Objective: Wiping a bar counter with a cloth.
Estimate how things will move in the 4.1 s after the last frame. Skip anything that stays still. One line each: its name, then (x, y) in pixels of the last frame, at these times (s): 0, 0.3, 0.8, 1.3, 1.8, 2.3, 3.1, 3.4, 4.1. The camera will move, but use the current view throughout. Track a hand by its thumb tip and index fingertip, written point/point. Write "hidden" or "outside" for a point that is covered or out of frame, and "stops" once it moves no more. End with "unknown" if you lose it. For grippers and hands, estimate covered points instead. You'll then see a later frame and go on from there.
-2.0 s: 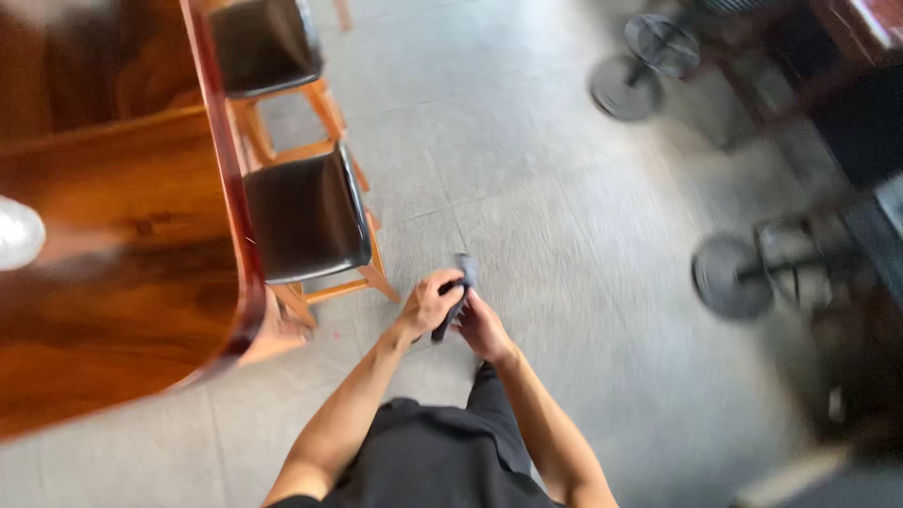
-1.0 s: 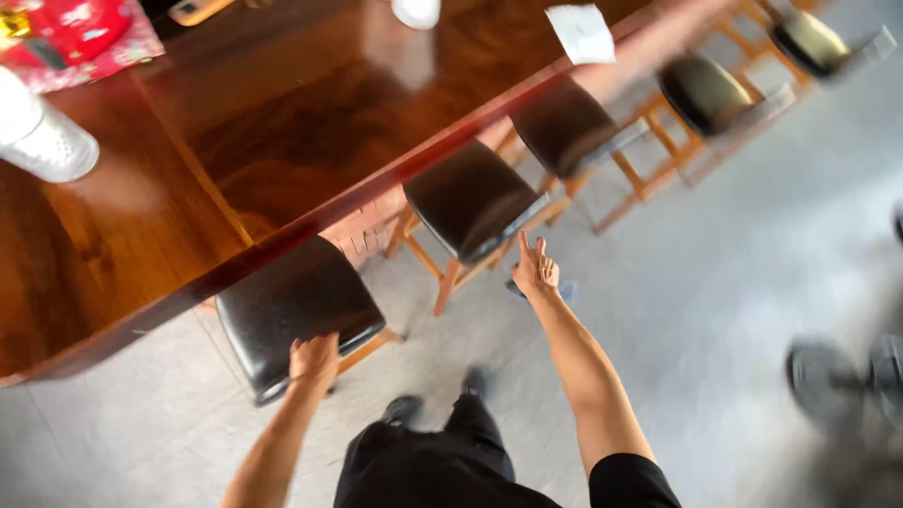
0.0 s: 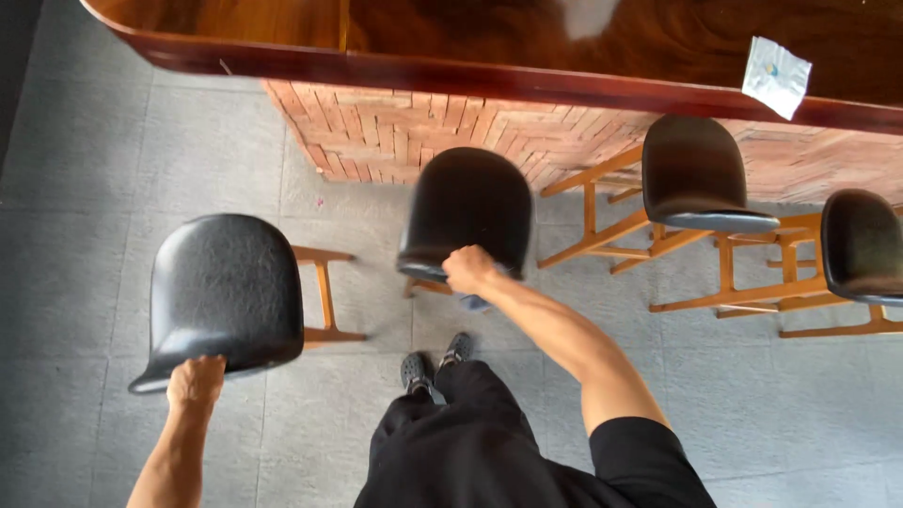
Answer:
dark gray cloth: (477, 296) (417, 377) (439, 359) (720, 323) (746, 262) (678, 358) (704, 394) (727, 350) (725, 359)
black-seated wooden bar stool: (226, 299) (222, 302) (203, 299) (203, 299) (203, 299) (203, 299) hidden hidden hidden
black-seated wooden bar stool: (468, 214) (403, 274) (360, 275) stops
black-seated wooden bar stool: (696, 172) (696, 172) (696, 172) (696, 172) (692, 184) (616, 270) (526, 385) stops
left hand: (215, 366)/(215, 372) (216, 373)/(215, 375) (343, 319)/(353, 293) (702, 236)/(720, 195) (708, 235)/(707, 227) (631, 341)/(632, 329) (635, 436)/(615, 399) (728, 345)/(719, 336) (726, 350)/(716, 346)
right hand: (455, 279)/(458, 276) (389, 355)/(394, 354) (455, 325)/(455, 324) (731, 291)/(729, 291) (785, 215)/(747, 236) (672, 318)/(659, 331) (706, 386)/(689, 372) (808, 326)/(810, 302) (867, 284)/(861, 278)

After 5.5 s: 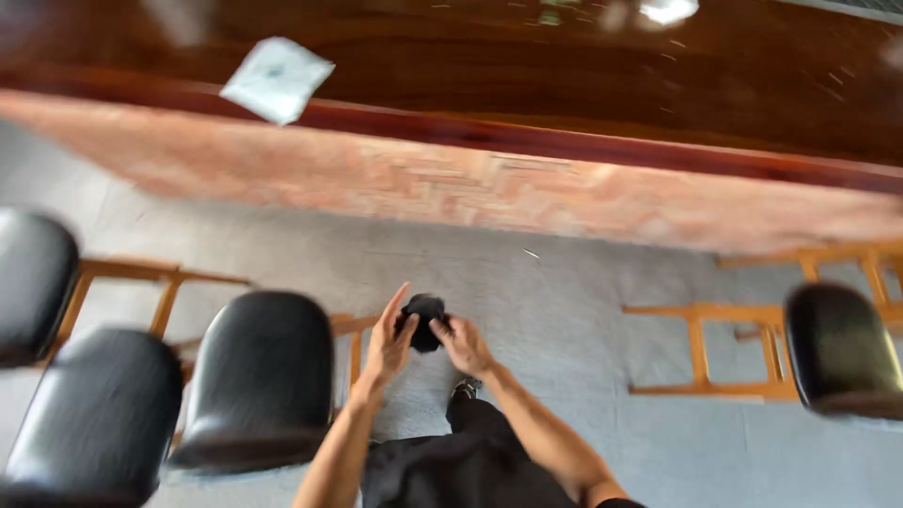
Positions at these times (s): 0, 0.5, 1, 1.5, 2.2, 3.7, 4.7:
dark gray cloth: (423, 322) (502, 272) (459, 276) (456, 275) (469, 290) (478, 245) (134, 97)
white square paper napkin: (277, 80) (277, 80) (277, 80) (277, 80) (277, 80) (277, 80) (197, 4)
left hand: (415, 321)/(404, 288) (453, 258)/(452, 251) (391, 242)/(386, 206) (396, 262)/(376, 235) (402, 302)/(404, 294) (463, 253)/(455, 235) (88, 108)/(116, 69)
right hand: (431, 324)/(431, 331) (539, 273)/(538, 262) (549, 277)/(528, 272) (503, 268)/(495, 257) (533, 277)/(529, 268) (519, 219)/(463, 228) (186, 31)/(168, 10)

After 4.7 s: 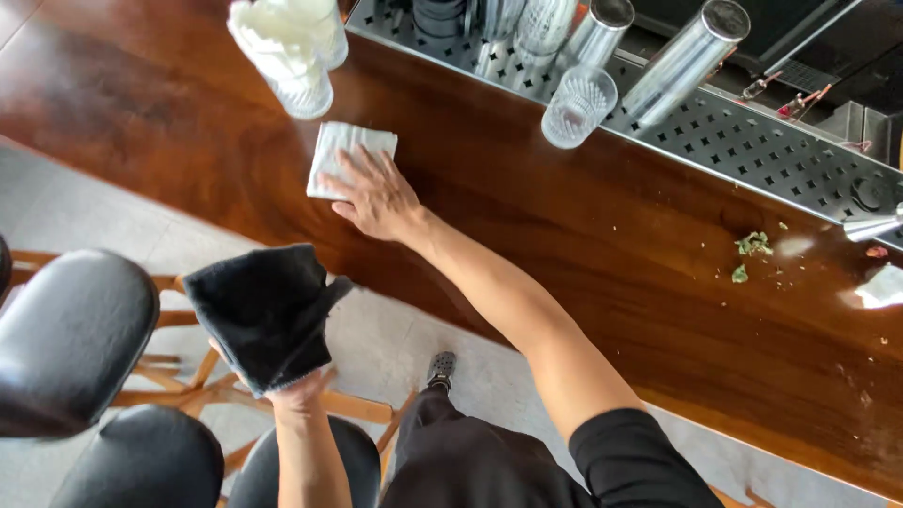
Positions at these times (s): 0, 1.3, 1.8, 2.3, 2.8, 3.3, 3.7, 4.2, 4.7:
dark gray cloth: (265, 313) (525, 264) (526, 259) (532, 261) (537, 266) (542, 261) (547, 261) (539, 262) (538, 264)
white square paper napkin: (351, 159) outside (895, 257) (807, 212) (786, 249) (828, 292) (828, 282) (782, 231) (692, 324)
left hand: (215, 335)/(254, 274) (497, 258)/(523, 243) (500, 255)/(517, 237) (505, 257)/(521, 240) (511, 259)/(524, 239) (519, 255)/(527, 237) (523, 254)/(532, 234) (514, 254)/(527, 237) (517, 255)/(525, 247)
right hand: (334, 209)/(322, 178) outside (868, 250)/(880, 241) (789, 221)/(786, 213) (779, 247)/(787, 247) (848, 275)/(873, 286) (822, 293)/(852, 273) (804, 240)/(788, 224) (709, 332)/(690, 326)

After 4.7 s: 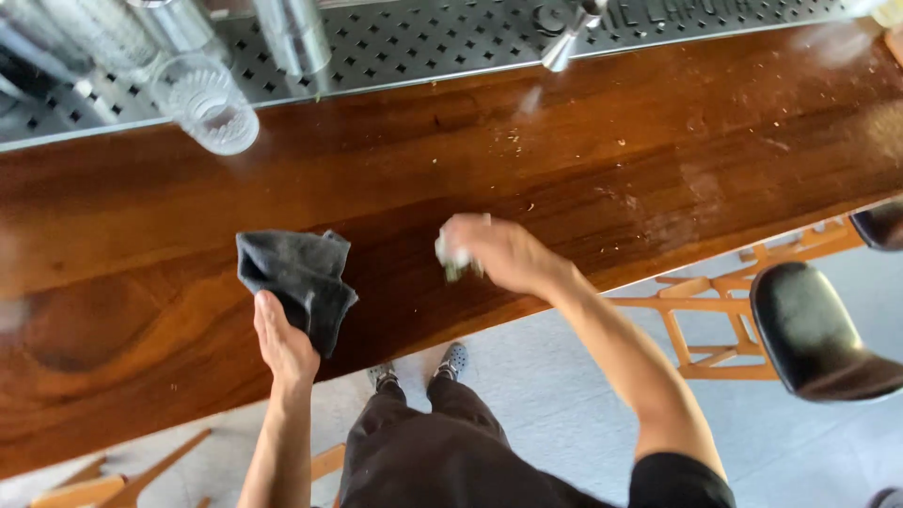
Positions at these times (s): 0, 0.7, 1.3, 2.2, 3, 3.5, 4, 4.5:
dark gray cloth: (298, 282) (318, 249) (321, 215) (317, 217) (281, 237) (279, 279) (300, 279) (306, 265)
white square paper napkin: (451, 250) (658, 136) (479, 204) (491, 277) (380, 246) (502, 317) (477, 333) (477, 333)
steel jigger: (571, 35) (571, 35) (571, 35) (571, 35) (571, 35) (571, 35) (571, 35) (541, 7)
left hand: (260, 296)/(278, 273) (283, 251)/(288, 231) (283, 225)/(289, 197) (281, 226)/(280, 204) (241, 252)/(246, 213) (232, 294)/(242, 254) (253, 292)/(266, 265) (261, 282)/(256, 252)
right hand: (466, 249)/(446, 256) (697, 164)/(689, 142) (529, 227)/(504, 220) (554, 318)/(535, 309) (417, 295)/(400, 295) (514, 330)/(506, 321) (535, 367)/(525, 366) (526, 8)/(526, 10)

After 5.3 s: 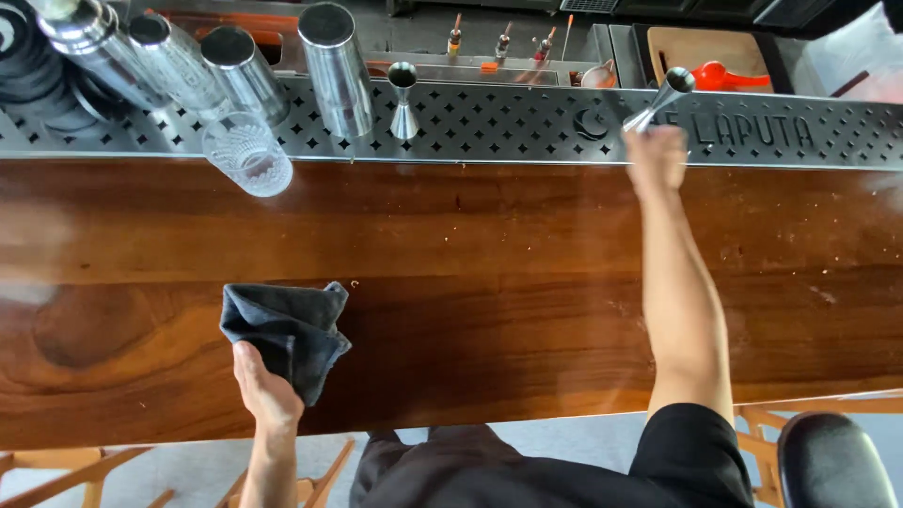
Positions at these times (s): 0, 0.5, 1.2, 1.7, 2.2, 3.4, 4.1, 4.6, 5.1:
dark gray cloth: (288, 334) (292, 330) (282, 334) (240, 366) (103, 405) (281, 206) (369, 203) (431, 226) (602, 333)
steel jigger: (659, 102) (537, 82) (451, 95) stops
empty clear patterned glass: (248, 154) (248, 154) (248, 154) (60, 164) (15, 164) (15, 164) (15, 164) (15, 164) hidden
left hand: (239, 344)/(252, 312) (242, 345)/(254, 313) (233, 348)/(247, 311) (191, 378)/(217, 340) (17, 441)/(71, 384) (311, 210)/(299, 174) (396, 220)/(390, 186) (460, 245)/(461, 202) (611, 346)/(633, 316)
right hand: (620, 127)/(647, 132) (524, 83)/(534, 89) (293, 197)/(311, 119) (23, 189)/(39, 103) (18, 196)/(31, 112) (600, 391)/(602, 377) (592, 391)/(593, 375) (669, 417)/(690, 407) (665, 418)/(702, 415)

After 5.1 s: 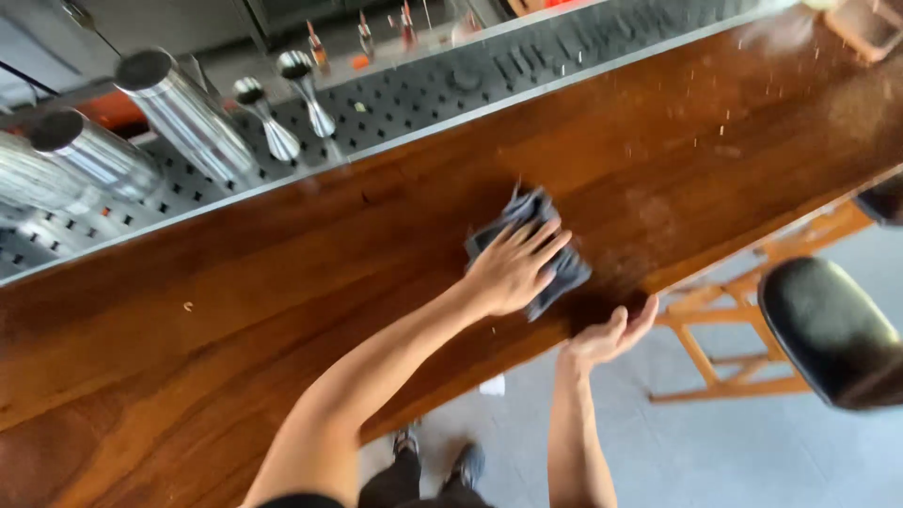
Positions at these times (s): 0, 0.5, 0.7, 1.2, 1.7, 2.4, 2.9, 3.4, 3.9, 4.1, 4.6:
dark gray cloth: (528, 254) (558, 239) (612, 198) (592, 261) (585, 288) (575, 99) (580, 242) (117, 425) (549, 333) (637, 419) (626, 445)
left hand: (540, 263)/(548, 227) (575, 264)/(583, 227) (632, 223)/(634, 191) (603, 287)/(613, 253) (593, 299)/(605, 270) (598, 115)/(598, 81) (583, 258)/(604, 227) (165, 404)/(127, 393) (577, 361)/(581, 331) (633, 415)/(636, 394) (640, 470)/(619, 416)
right hand: (621, 310)/(653, 294) (622, 308)/(655, 293) (623, 305)/(656, 292) (622, 309)/(652, 295) (625, 307)/(654, 294) (633, 316)/(660, 307) (637, 308)/(662, 293) (600, 427)/(596, 413) (556, 458)/(551, 445) (571, 463)/(568, 445) (639, 453)/(635, 437)

